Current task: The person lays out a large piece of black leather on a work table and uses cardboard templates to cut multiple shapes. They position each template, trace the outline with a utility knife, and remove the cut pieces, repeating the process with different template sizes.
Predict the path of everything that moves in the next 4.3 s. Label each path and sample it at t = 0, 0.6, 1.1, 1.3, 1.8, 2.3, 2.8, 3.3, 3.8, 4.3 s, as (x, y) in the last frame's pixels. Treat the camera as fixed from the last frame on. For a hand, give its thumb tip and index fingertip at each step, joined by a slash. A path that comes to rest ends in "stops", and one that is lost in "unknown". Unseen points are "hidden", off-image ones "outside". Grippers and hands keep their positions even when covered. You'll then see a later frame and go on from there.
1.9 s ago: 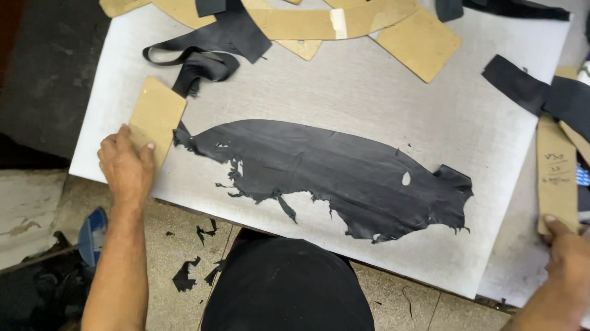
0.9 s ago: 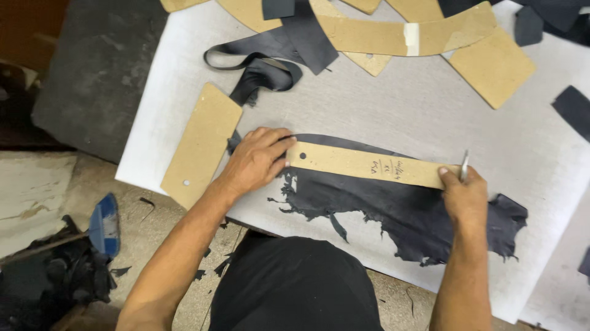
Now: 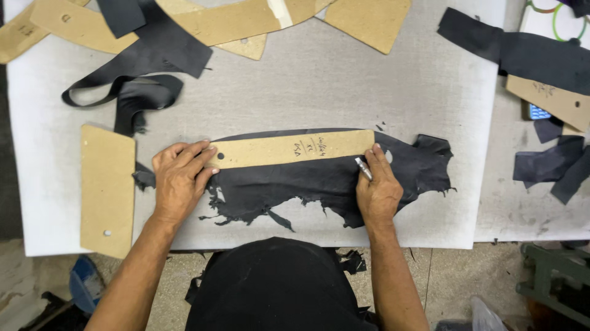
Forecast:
long narrow cardboard template: (291, 149) (284, 150) (298, 147) (293, 147) (288, 149) (285, 150) (294, 149) (304, 152) (310, 149) (293, 151)
slim metal utility knife: (364, 169) (391, 154) (236, 138) (222, 140) (386, 132) (375, 153) (273, 186) (233, 196) (304, 178) (373, 160)
left hand: (217, 172)/(214, 150) (274, 201)/(265, 169) (296, 199)/(275, 157) (293, 200)/(271, 157) (287, 195)/(269, 161) (353, 172)/(363, 141) (256, 141)/(269, 144) (279, 152)/(280, 141) (265, 149)/(300, 145) (224, 151)/(278, 146)
right hand: (367, 165)/(370, 151) (389, 164)/(392, 144) (251, 141)/(242, 133) (243, 147)/(227, 133) (395, 137)/(390, 129) (374, 163)/(379, 158) (273, 193)/(278, 186) (230, 198)/(236, 196) (247, 175)/(234, 166) (339, 169)/(321, 158)

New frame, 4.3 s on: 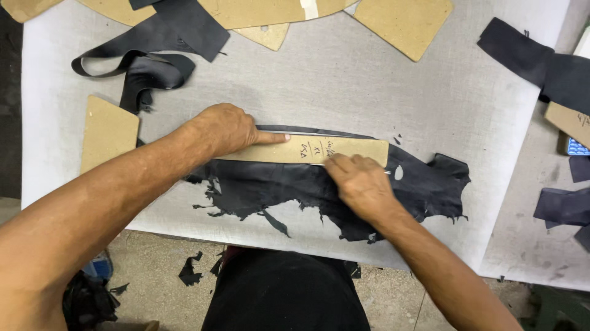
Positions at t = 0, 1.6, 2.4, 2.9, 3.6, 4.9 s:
long narrow cardboard template: (302, 150) (271, 97) (284, 78) stops
wide tan cardboard template: (570, 124) (570, 124) (570, 124) (570, 124) outside (418, 177)
large ragged black leather piece: (309, 186) (309, 186) (341, 195) (329, 191) (319, 187) (318, 185)
slim metal utility knife: (385, 172) outside (464, 185) (547, 177) outside hidden
rectangular black leather strip: hidden (558, 189) (587, 177) (587, 177) hidden hidden
left hand: (232, 140)/(288, 142) (300, 160)/(291, 122) (333, 227)/(336, 174) (387, 241)/(406, 196) (282, 211)/(279, 170) (299, 181)/(303, 150)
right hand: (348, 176)/(331, 161) (545, 186)/(562, 182) (450, 183)/(452, 189) (538, 166)/(531, 167) outside (442, 165)/(447, 169)

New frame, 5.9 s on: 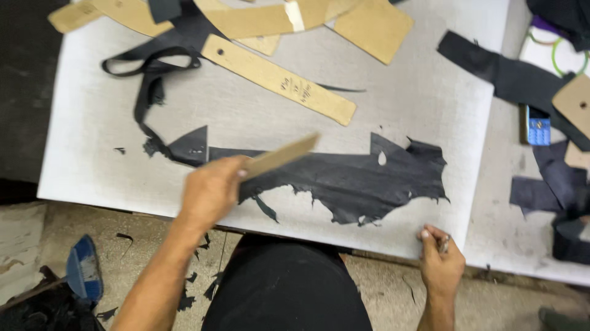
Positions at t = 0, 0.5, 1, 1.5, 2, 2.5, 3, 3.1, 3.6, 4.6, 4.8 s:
long narrow cardboard template: (278, 80) (278, 80) (282, 83) (472, 105) (358, 177) (356, 175) (355, 175) (355, 176) (355, 176) (317, 182) (320, 181)
wide yellowish cardboard template: (272, 159) (127, 107) (110, 121) stops
slim metal utility knife: (443, 243) (403, 187) (374, 105) outside (441, 178) (424, 195) (428, 203) (431, 201) (442, 199) (405, 199) (406, 203)
left hand: (238, 169)/(245, 161) (107, 143)/(114, 134) (209, 198)/(210, 184) (251, 195)/(255, 183) (276, 187)/(278, 176) (274, 182)/(275, 170) (275, 182)/(276, 169) (277, 182)/(278, 169) (279, 182)/(274, 161) (243, 185)/(244, 172) (246, 180)/(249, 169)
right hand: (427, 235)/(428, 229) (393, 180)/(400, 171) (365, 115)/(375, 114) (583, 170)/(581, 172) (424, 180)/(430, 188) (430, 193)/(430, 182) (426, 198)/(427, 187) (426, 197)/(428, 186) (432, 194)/(439, 181) (394, 199)/(391, 194) (400, 201)/(397, 196)

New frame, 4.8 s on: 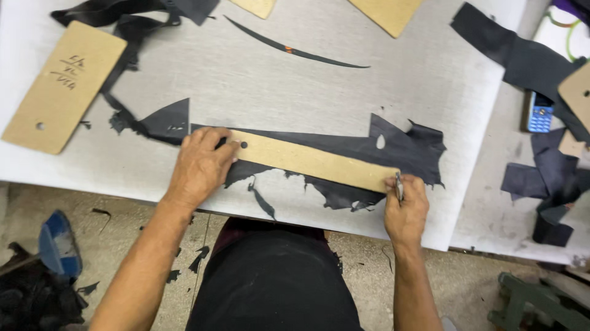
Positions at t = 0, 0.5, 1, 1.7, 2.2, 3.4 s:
long narrow cardboard template: (315, 163) (315, 157) (316, 156) (330, 158) (305, 157) (324, 158)
slim metal utility knife: (399, 188) (382, 195) (408, 190) (267, 137) (411, 162) (252, 170)
left hand: (234, 157)/(237, 145) (233, 160)/(237, 140) (248, 172)/(248, 150) (296, 205)/(294, 168) (289, 198)/(293, 165) (301, 146)/(285, 142)
right hand: (394, 185)/(391, 179) (384, 195)/(389, 175) (405, 196)/(415, 180) (288, 154)/(277, 133) (424, 167)/(418, 159) (254, 181)/(260, 176)

